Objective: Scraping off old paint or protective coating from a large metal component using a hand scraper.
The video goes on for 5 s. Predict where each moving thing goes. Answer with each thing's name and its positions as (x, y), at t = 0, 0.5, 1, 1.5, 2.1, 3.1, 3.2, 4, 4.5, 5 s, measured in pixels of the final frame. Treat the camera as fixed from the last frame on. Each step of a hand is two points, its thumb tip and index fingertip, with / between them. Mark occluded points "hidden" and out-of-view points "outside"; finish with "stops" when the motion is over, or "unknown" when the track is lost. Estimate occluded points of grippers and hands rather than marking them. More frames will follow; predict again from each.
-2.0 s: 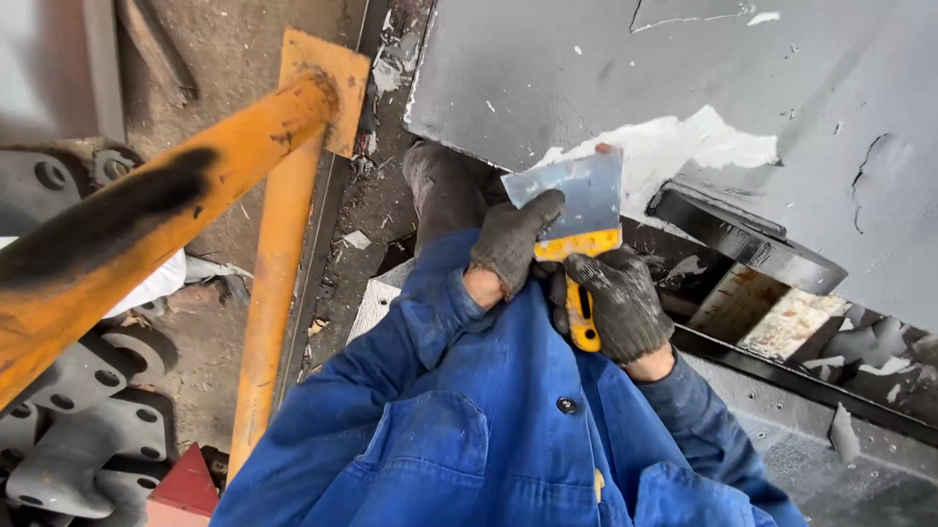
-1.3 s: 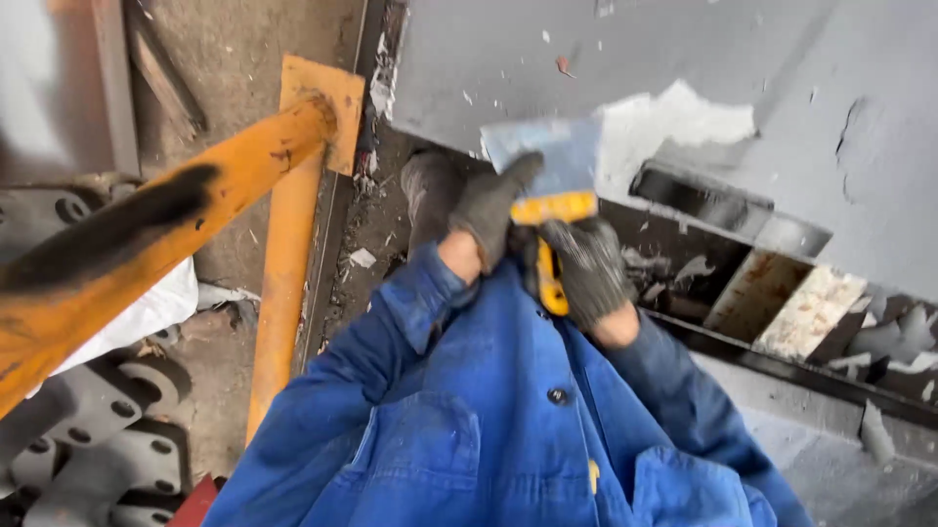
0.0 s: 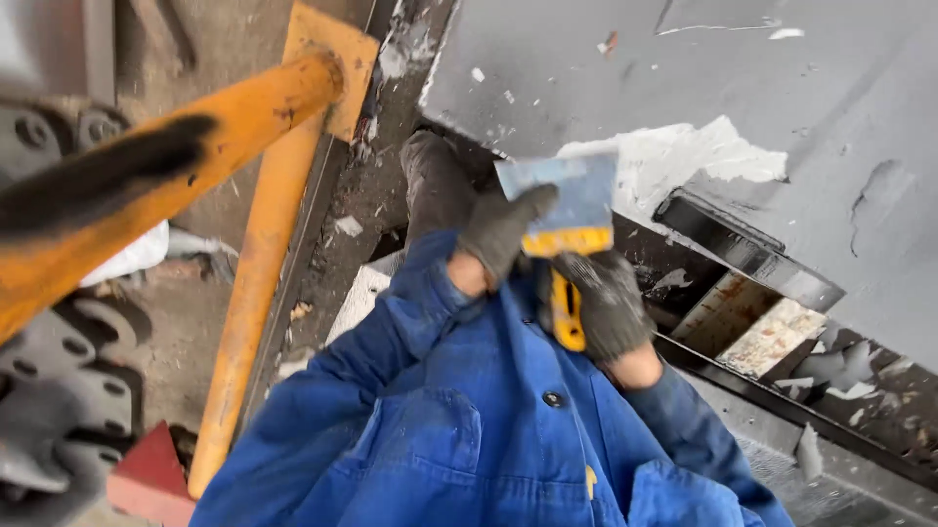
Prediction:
wide metal scraper with yellow handle: (564, 225) (520, 193) (490, 194) (477, 189) (455, 198) (432, 120) (424, 138) (421, 80) (454, 47) (437, 54)
left hand: (546, 192)/(524, 192) (507, 149)/(490, 162) (475, 153)/(439, 151) (449, 154)/(423, 115) (435, 126)/(423, 134) (448, 87)/(429, 75) (429, 98)/(420, 74) (459, 8)/(423, 7) (470, 0)/(481, 17) outside
right hand: (552, 264)/(553, 260) (513, 223)/(513, 231) (492, 234)/(486, 241) (472, 237)/(467, 223) (438, 213)/(441, 239) (410, 141)/(392, 136) (396, 147)/(384, 155) (388, 101)/(376, 119) (402, 80)/(417, 56) (420, 34)/(434, 21)

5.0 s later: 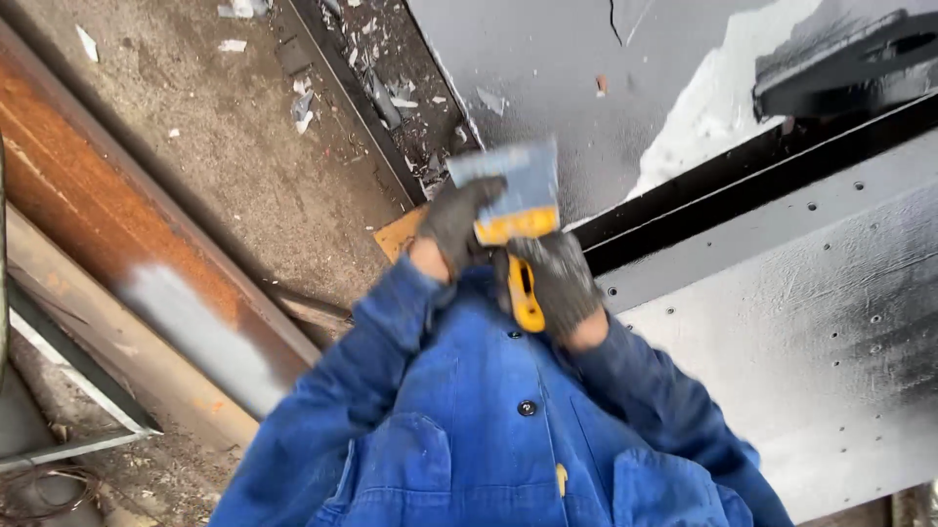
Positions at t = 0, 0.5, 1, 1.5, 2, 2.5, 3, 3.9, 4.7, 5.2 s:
wide metal scraper with yellow handle: (514, 212) (509, 212) (499, 212) (502, 191) (498, 181) (494, 217) (458, 231) (462, 228) (476, 202) (540, 295)
left hand: (495, 148)/(484, 146) (494, 170)/(493, 167) (496, 176)/(468, 188) (481, 177)/(492, 161) (487, 153)/(480, 152) (476, 186)/(464, 208) (442, 208)/(405, 231) (454, 192)/(411, 209) (445, 145)/(430, 156) (522, 260)/(500, 247)
right hand: (506, 223)/(505, 209) (507, 235)/(501, 250) (509, 244)/(508, 244) (497, 231)/(483, 224) (488, 183)/(482, 198) (491, 249)/(486, 254) (475, 263)/(467, 261) (479, 260)/(476, 257) (494, 228)/(484, 234) (556, 324)/(553, 342)

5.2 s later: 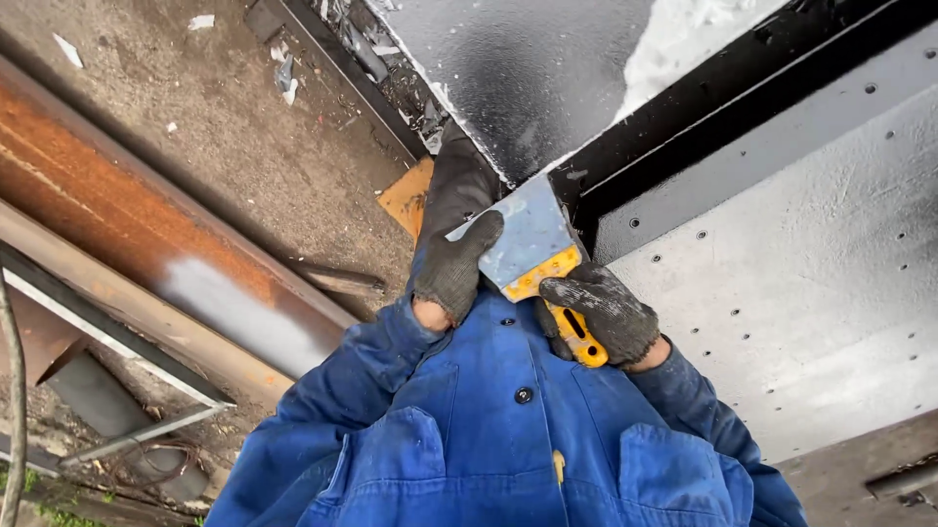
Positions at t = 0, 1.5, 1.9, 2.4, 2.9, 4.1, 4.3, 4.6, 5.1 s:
wide metal scraper with yellow handle: (532, 261) (531, 260) (543, 246) (548, 259) (548, 245) (635, 219) (653, 211) (695, 153) (624, 86)
left hand: (504, 226)/(483, 213) (506, 218)/(483, 216) (520, 196)/(493, 202) (519, 210)/(492, 196) (521, 207)/(498, 195) (632, 167)/(571, 193) (625, 170)/(581, 188) (624, 162)/(627, 164) (590, 68)/(563, 41)
right hand: (554, 290)/(554, 308) (552, 280)/(548, 290) (570, 286)/(569, 205) (574, 299)/(596, 206) (569, 276)/(578, 195) (633, 251)/(627, 254) (666, 239)/(653, 238) (693, 185)/(674, 208) (618, 110)/(605, 134)

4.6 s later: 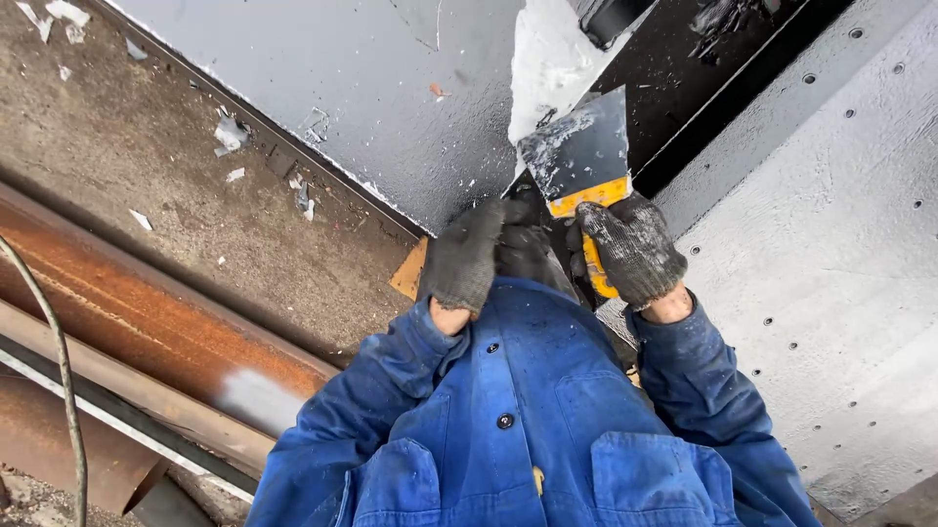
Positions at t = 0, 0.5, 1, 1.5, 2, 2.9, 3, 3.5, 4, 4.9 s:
wide metal scraper with yellow handle: (586, 180) (520, 141) (560, 227) (585, 212) (575, 212) (599, 183) (598, 183) (514, 215) (572, 167) (555, 168)
left hand: (508, 202)/(523, 202) (438, 142)/(427, 127) (501, 228)/(512, 255) (535, 214)/(552, 221) (543, 200)/(535, 200) (545, 166)/(562, 180) (549, 170)/(555, 182) (483, 232)/(487, 254) (529, 188)/(535, 204) (509, 194)/(529, 202)
right hand: (592, 207)/(587, 229) (519, 161)/(521, 181) (602, 243)/(559, 217) (659, 223)/(636, 182) (620, 208)/(615, 183) (631, 176)/(603, 146) (635, 168)/(604, 143) (536, 199)/(507, 180) (596, 148)/(571, 117) (585, 136)/(562, 114)

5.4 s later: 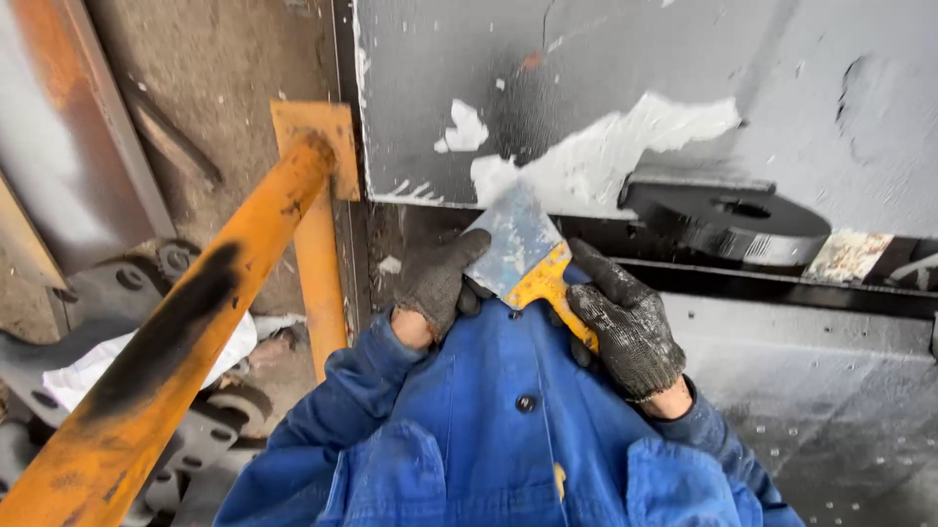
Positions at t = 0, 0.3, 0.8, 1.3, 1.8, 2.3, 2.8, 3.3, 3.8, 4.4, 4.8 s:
wide metal scraper with yellow handle: (529, 263) (539, 268) (529, 271) (523, 262) (522, 275) (524, 280) (514, 259) (499, 249) (515, 245) (514, 242) (416, 173)
left hand: (482, 234)/(480, 245) (499, 242)/(491, 254) (485, 256)/(482, 259) (480, 250)/(482, 253) (489, 233)/(492, 235) (487, 231)/(490, 233) (482, 209)/(484, 209) (452, 202)/(412, 184) (470, 230)/(479, 259) (459, 230)/(454, 239) (371, 170)/(387, 182)
right hand: (572, 293)/(574, 260) (584, 292)/(583, 249) (582, 300)/(571, 251) (559, 298)/(554, 251) (574, 300)/(558, 246) (552, 304)/(555, 260) (528, 284)/(532, 236) (543, 256)/(536, 213) (556, 254)/(549, 213) (535, 193)/(529, 158) (524, 242)/(522, 206)

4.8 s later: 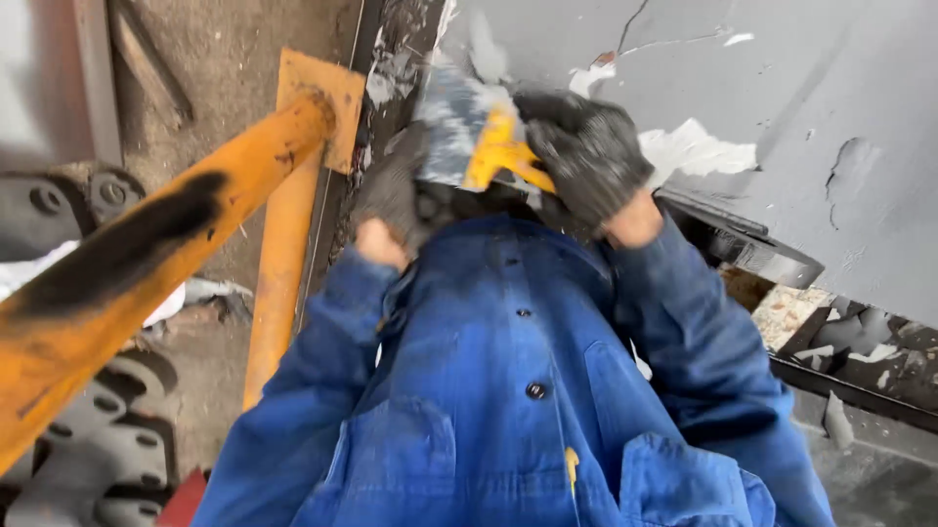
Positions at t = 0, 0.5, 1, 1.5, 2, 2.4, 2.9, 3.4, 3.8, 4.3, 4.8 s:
wide metal scraper with yellow handle: (478, 143) (562, 254) (558, 259) (562, 251) (565, 259) (565, 258) (550, 248) (578, 256) (592, 178) (617, 181) (603, 180)
left hand: (429, 132)/(428, 154) (522, 231)/(515, 245) (526, 234)/(528, 245) (523, 235)/(537, 241) (522, 229)/(527, 240) (552, 256)/(521, 241) (495, 215)/(444, 198) (520, 234)/(538, 228) (427, 220)/(462, 221) (612, 230)/(552, 209) (565, 202)/(522, 170)
right hand: (581, 222)/(578, 193) (596, 302)/(596, 242) (599, 299)/(583, 237) (595, 277)/(588, 233) (635, 229)/(619, 228) (620, 281)/(612, 222) (600, 248)/(589, 214) (622, 272)/(605, 205) (603, 185)/(598, 150) (636, 178)/(634, 166) (599, 162)/(609, 167)

